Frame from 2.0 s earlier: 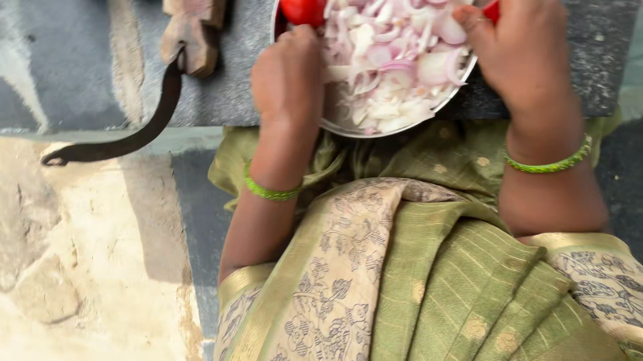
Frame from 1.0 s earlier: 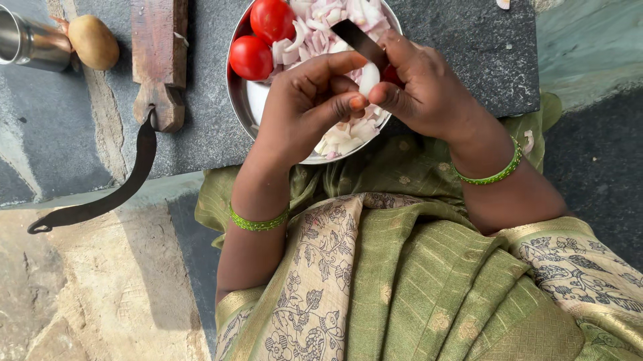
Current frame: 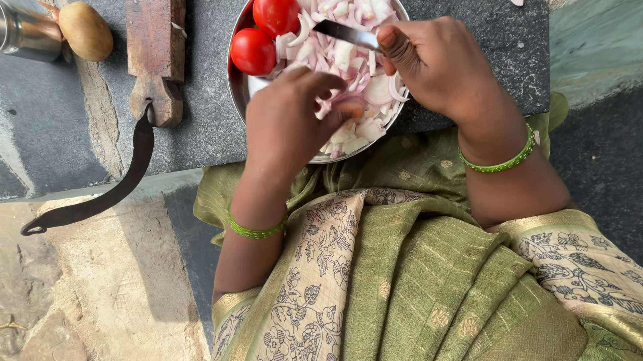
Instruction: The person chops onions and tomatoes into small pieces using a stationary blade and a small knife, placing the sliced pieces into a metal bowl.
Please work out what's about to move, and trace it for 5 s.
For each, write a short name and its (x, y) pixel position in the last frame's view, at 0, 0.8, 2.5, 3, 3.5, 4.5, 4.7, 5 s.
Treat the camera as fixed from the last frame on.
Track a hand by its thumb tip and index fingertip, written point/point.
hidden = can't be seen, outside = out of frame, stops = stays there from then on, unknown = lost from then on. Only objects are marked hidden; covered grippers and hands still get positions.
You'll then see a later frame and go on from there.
small red-handled knife: (357, 37) (379, 31) hidden hidden hidden (375, 52) (370, 62) (347, 65)
steel bowl of sliced onions: (320, 70) (320, 70) (316, 73) (320, 72) (343, 71) (402, 67) stops
pink onion piece: (347, 102) (347, 61) hidden hidden hidden hidden hidden hidden
left hand: (351, 100)/(339, 79) (341, 69)/(338, 44) (288, 164)/(267, 135) (329, 166)/(340, 123) (322, 86)/(313, 86) (333, 64)/(312, 42) (336, 73)/(312, 66) (321, 78)/(303, 59)
right hand: (382, 39)/(394, 69) (359, 87)/(374, 70) unknown

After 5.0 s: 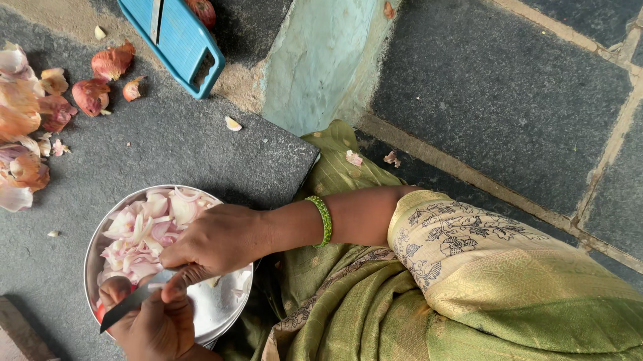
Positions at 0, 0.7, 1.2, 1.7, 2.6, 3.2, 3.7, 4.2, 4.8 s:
small red-handled knife: (139, 295) (183, 230) (161, 296) (157, 308) (180, 312) (178, 314) (187, 305) (175, 330) (202, 325)
steel bowl of sliced onions: (168, 269) (162, 291) (165, 268) stops
red tomato: hidden (144, 342) (113, 345) (130, 340) (144, 347) (138, 349) (125, 360) outside outside
left hand: (160, 287)/(133, 294) (153, 341)/(111, 353) outside/(93, 338) outside/(103, 339) outside/(131, 324) outside/(120, 333) (175, 356)/outside outside outside
right hand: (178, 301)/(187, 266) (183, 249)/(192, 234) (184, 283)/(149, 283) (200, 284)/(148, 307) (218, 286)/(168, 312) (215, 300)/(171, 307) (211, 298)/(182, 299) (211, 313)/(163, 328) (219, 316)/(197, 324)

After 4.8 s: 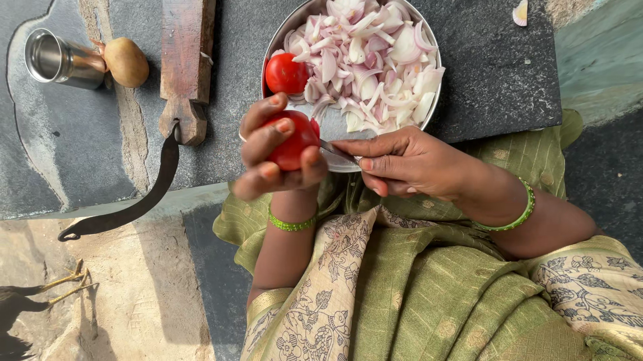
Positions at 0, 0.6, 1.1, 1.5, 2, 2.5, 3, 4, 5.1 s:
small red-handled knife: (344, 154) (381, 103) (450, 96) (442, 53) (435, 9) (361, 91) (333, 61) (361, 105) (369, 70)
red tomato: (290, 139) (349, 119) (361, 119) (261, 103) (322, 83) (366, 111) (350, 76) (361, 97) (328, 91)
left hand: (296, 151)/(250, 158) (359, 121)/(330, 105) (386, 134)/(343, 111) (289, 101)/(234, 95) (343, 92)/(295, 64) (393, 126)/(368, 84) (318, 105)/(311, 49) (385, 128)/(364, 72) (345, 127)/(288, 57)
right hand: (367, 163)/(336, 149) (367, 139)/(364, 79) (394, 118)/(415, 107) (437, 12)/outside (435, 42)/(449, 34) (376, 129)/(404, 78) (364, 103)/(360, 84) (383, 105)/(372, 143) (373, 97)/(388, 88)

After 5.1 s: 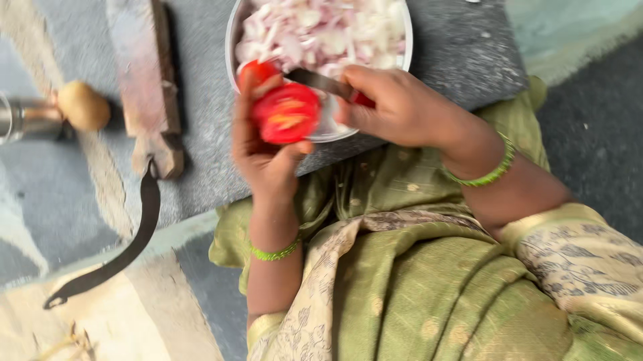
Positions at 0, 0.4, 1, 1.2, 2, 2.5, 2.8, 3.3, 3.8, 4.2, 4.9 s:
small red-handled knife: (327, 84) (322, 101) (307, 114) (315, 107) (300, 117) (312, 97) (320, 112) (297, 118) (340, 121) (319, 96) (306, 124)
red tomato: (287, 113) (313, 132) (297, 125) (290, 119) (300, 125) (303, 130) (316, 143) (303, 137) (281, 114) (305, 127) (301, 130)
left hand: (310, 148)/(243, 85) (319, 166)/(300, 102) (329, 137)/(278, 102) (311, 136)/(266, 93) (320, 139)/(276, 96) (307, 165)/(283, 94) (314, 172)/(317, 108) (316, 166)/(294, 106) (309, 131)/(244, 90) (301, 164)/(292, 99) (301, 157)/(289, 104)
right hand: (334, 112)/(349, 98) (339, 164)/(356, 122) (329, 131)/(337, 139) (347, 119)/(354, 148) (320, 137)/(336, 135) (346, 111)/(346, 140) (339, 181)/(346, 121) (320, 150)/(327, 129) (343, 108)/(351, 152) (348, 91)/(352, 143) (332, 137)/(352, 140)

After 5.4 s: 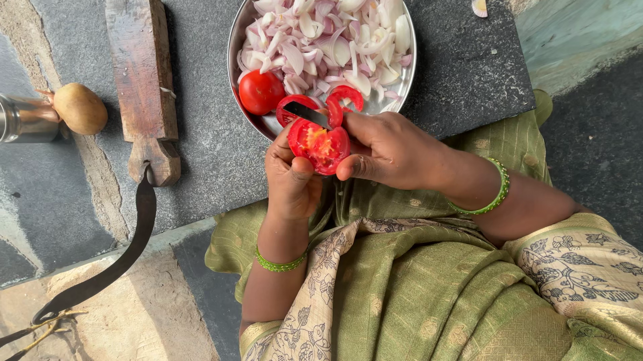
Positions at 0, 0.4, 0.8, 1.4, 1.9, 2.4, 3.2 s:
small red-handled knife: (309, 114) (307, 134) (309, 107) (306, 146) (305, 111) (309, 116) (290, 104)
red tomato: (318, 144) (301, 129) (319, 142) (287, 126) (323, 140) (293, 112) (318, 110)
left hand: (299, 166)/(317, 125) (293, 154)/(290, 106) (300, 162)/(313, 116) (303, 148)/(276, 106) (312, 160)/(310, 117) (315, 123)/(273, 92) (315, 131)/(306, 110)
right hand: (345, 180)/(355, 144) (331, 149)/(355, 146) (340, 182)/(346, 124) (335, 152)/(346, 153) (341, 174)/(344, 125) (343, 128)/(371, 137) (322, 147)/(335, 117)

